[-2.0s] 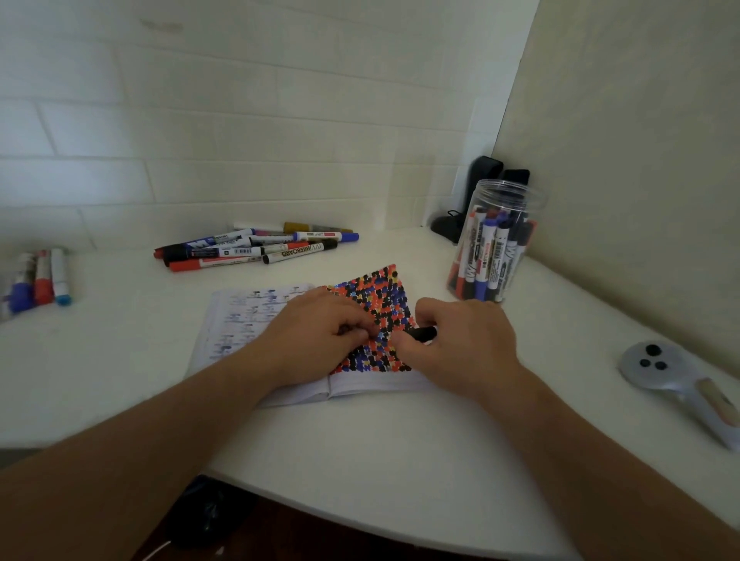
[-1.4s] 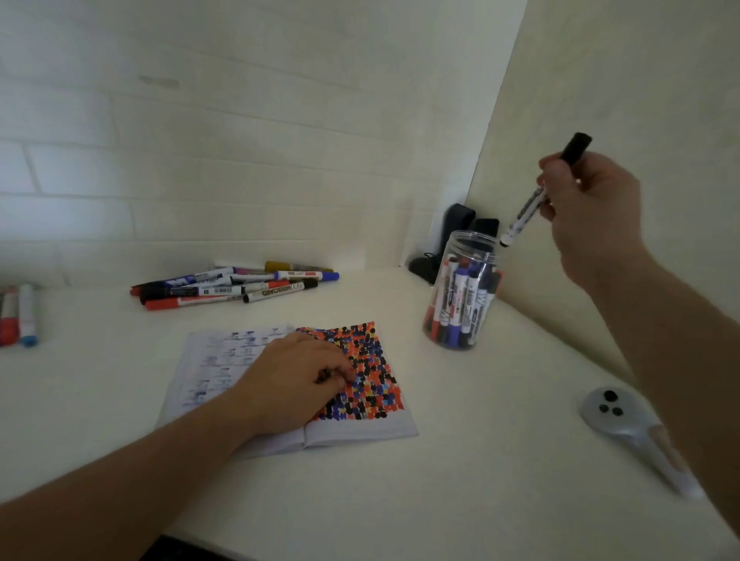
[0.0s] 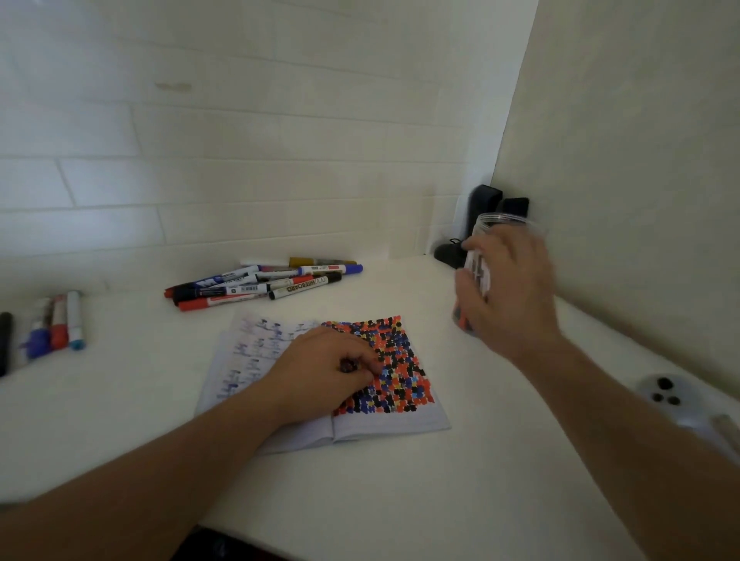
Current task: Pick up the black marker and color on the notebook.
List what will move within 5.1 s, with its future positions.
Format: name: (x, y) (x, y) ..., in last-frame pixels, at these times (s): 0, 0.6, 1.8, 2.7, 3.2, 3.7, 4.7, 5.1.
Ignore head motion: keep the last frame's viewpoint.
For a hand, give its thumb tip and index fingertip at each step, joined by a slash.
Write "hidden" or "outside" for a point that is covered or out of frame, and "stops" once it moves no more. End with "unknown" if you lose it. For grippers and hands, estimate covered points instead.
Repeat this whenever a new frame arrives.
black whiteboard marker with large lettering: (305, 285) (314, 284) hidden (492, 311) (464, 336) (476, 351) stops
left hand: (374, 370)/(384, 369) (299, 288)/(290, 283) (365, 352)/(365, 359) (365, 382)/(372, 364) stops
right hand: (465, 270)/(469, 246) (424, 312)/(415, 291) (358, 361)/(365, 366) (482, 314)/(475, 263) (429, 334)/(426, 351) (434, 373)/(453, 378) (432, 376)/(457, 382) (434, 372)/(461, 378)

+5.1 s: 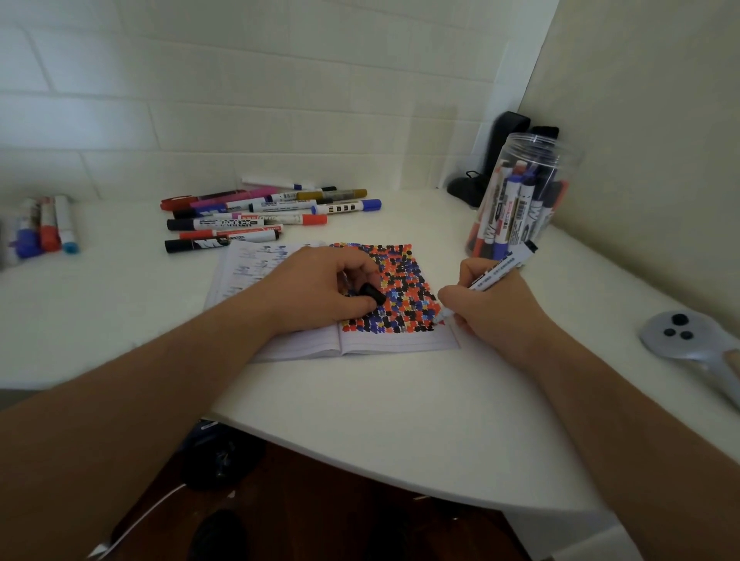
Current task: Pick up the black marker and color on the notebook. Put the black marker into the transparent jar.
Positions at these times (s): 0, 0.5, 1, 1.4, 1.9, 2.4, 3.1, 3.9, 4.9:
black whiteboard marker with large lettering: (490, 278) (488, 277) (485, 271) (450, 276) (422, 273) (411, 275) (604, 114) (581, 121) hidden
black marker with black and green label: (221, 242) (221, 242) (221, 242) (221, 242) (308, 277) (208, 206) stops
left hand: (377, 303)/(380, 287) (377, 303)/(380, 287) (375, 283)/(375, 270) (372, 282)/(376, 272) (366, 270)/(366, 268) (360, 268)/(357, 271) (368, 247)/(381, 271) (366, 247)/(378, 273) (346, 271)/(368, 265)
right hand: (446, 296)/(474, 302) (447, 297)/(472, 301) (447, 268)/(453, 272) (472, 254)/(427, 270) (449, 271)/(435, 271) (438, 271)/(429, 280) (598, 127)/(635, 47) (581, 116)/(599, 75) (401, 247)/(408, 203)

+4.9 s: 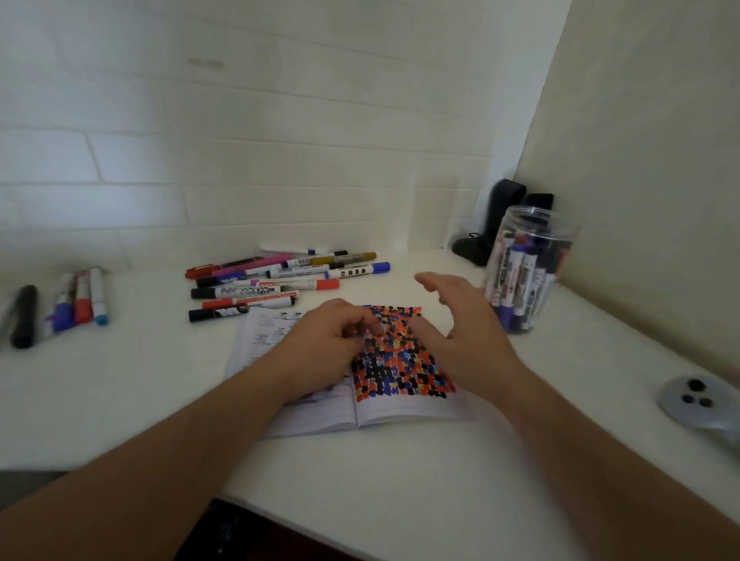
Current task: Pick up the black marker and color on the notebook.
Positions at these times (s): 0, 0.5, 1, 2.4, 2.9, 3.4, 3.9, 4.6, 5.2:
black marker with black and green label: (240, 309) (240, 309) hidden (511, 337) (507, 359) (505, 357) (505, 357) (509, 352) (461, 366)
left hand: (361, 338)/(382, 334) (286, 290)/(298, 275) (227, 299)/(229, 296) (394, 366)/(400, 356) (408, 392)/(404, 373) (409, 391)/(403, 372) (410, 392)/(405, 373) (409, 379)/(408, 365) (396, 354)/(414, 349)
right hand: (414, 316)/(418, 274) (395, 332)/(402, 291) (407, 322)/(407, 296) (452, 349)/(467, 345) (466, 366)/(487, 371) (465, 365)/(488, 370) (465, 366)/(484, 371) (463, 358)/(481, 363) (485, 337)/(438, 347)

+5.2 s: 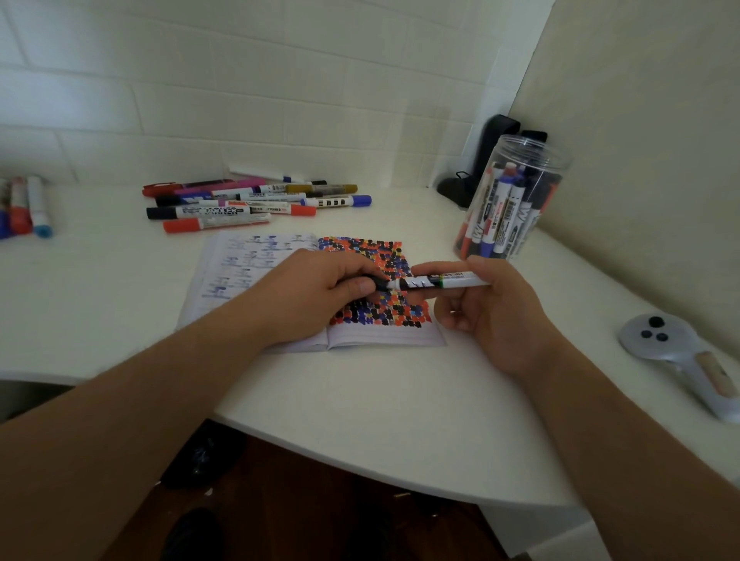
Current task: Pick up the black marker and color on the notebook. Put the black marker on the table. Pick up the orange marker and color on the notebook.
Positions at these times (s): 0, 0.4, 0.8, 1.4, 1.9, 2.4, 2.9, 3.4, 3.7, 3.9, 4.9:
black marker with black and green label: (437, 281) (415, 274) (408, 269) (218, 251) (22, 201) (60, 225) stops
orange marker: (216, 222) (216, 222) (216, 222) (216, 222) (216, 222) (232, 219) (218, 211) (443, 273) (435, 283) (433, 283) (475, 284)
left hand: (371, 279)/(390, 276) (360, 272)/(372, 270) (368, 270)/(372, 266) (166, 256)/(172, 246) (91, 227)/(78, 235) (215, 225)/(213, 217) (203, 206)/(184, 204) (409, 279)/(416, 266) (417, 289)/(424, 285) (416, 289)/(426, 284) (384, 294)/(388, 272)
right hand: (463, 262)/(415, 272) (438, 265)/(443, 273) (430, 260)/(432, 271) (384, 310)/(375, 288) (392, 305)/(384, 292) (402, 296)/(390, 283) (402, 290)/(390, 281) (450, 249)/(415, 264) (441, 263)/(426, 284) (440, 265)/(423, 284) (441, 294)/(462, 300)

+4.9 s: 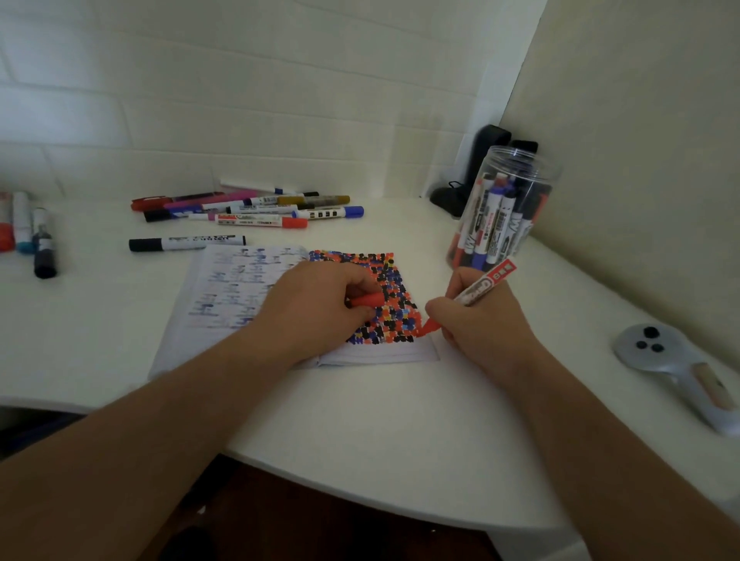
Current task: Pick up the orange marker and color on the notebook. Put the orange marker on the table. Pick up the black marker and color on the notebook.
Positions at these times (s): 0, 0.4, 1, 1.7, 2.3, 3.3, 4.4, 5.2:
orange marker: (467, 297) (464, 300) (466, 297) (467, 296) (458, 288) (414, 282) (87, 234) (56, 240)
left hand: (376, 308)/(379, 286) (376, 309)/(380, 285) (375, 309)/(380, 284) (377, 309)/(380, 284) (376, 301)/(388, 282) (363, 267)/(368, 273) (53, 246)/(64, 242) (62, 239)/(66, 233)
right hand: (433, 308)/(454, 314) (431, 309)/(454, 316) (432, 310)/(459, 313) (435, 306)/(458, 312) (418, 288)/(429, 287) (427, 275)/(427, 290) (241, 324)/(249, 294) (245, 327)/(242, 315)

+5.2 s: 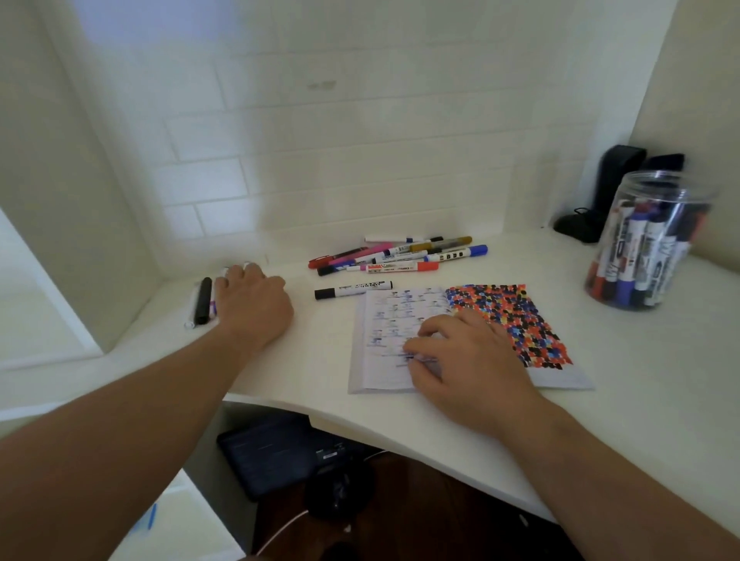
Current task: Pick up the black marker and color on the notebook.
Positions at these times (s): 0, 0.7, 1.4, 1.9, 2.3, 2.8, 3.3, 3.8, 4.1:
orange marker: (281, 295) (265, 300) stops
black-capped white marker with barcode: (354, 289) (484, 249) (622, 320) (618, 322) (612, 322) (611, 321) (617, 320) (627, 295) (558, 300)
left hand: (277, 294)/(275, 289) (464, 269)/(478, 262) (513, 368)/(513, 342) (517, 371)/(514, 345) (516, 371)/(514, 345) (518, 373)/(514, 345) (519, 372)/(514, 348) (473, 323)/(476, 305) (471, 323)/(479, 311)
right hand: (415, 355)/(404, 346) (462, 278)/(459, 269) (572, 339)/(592, 338) (576, 338)/(601, 342) (573, 339)/(601, 340) (571, 341)/(600, 340) (574, 338)/(602, 340) (575, 296)/(594, 299) (543, 296)/(529, 301)

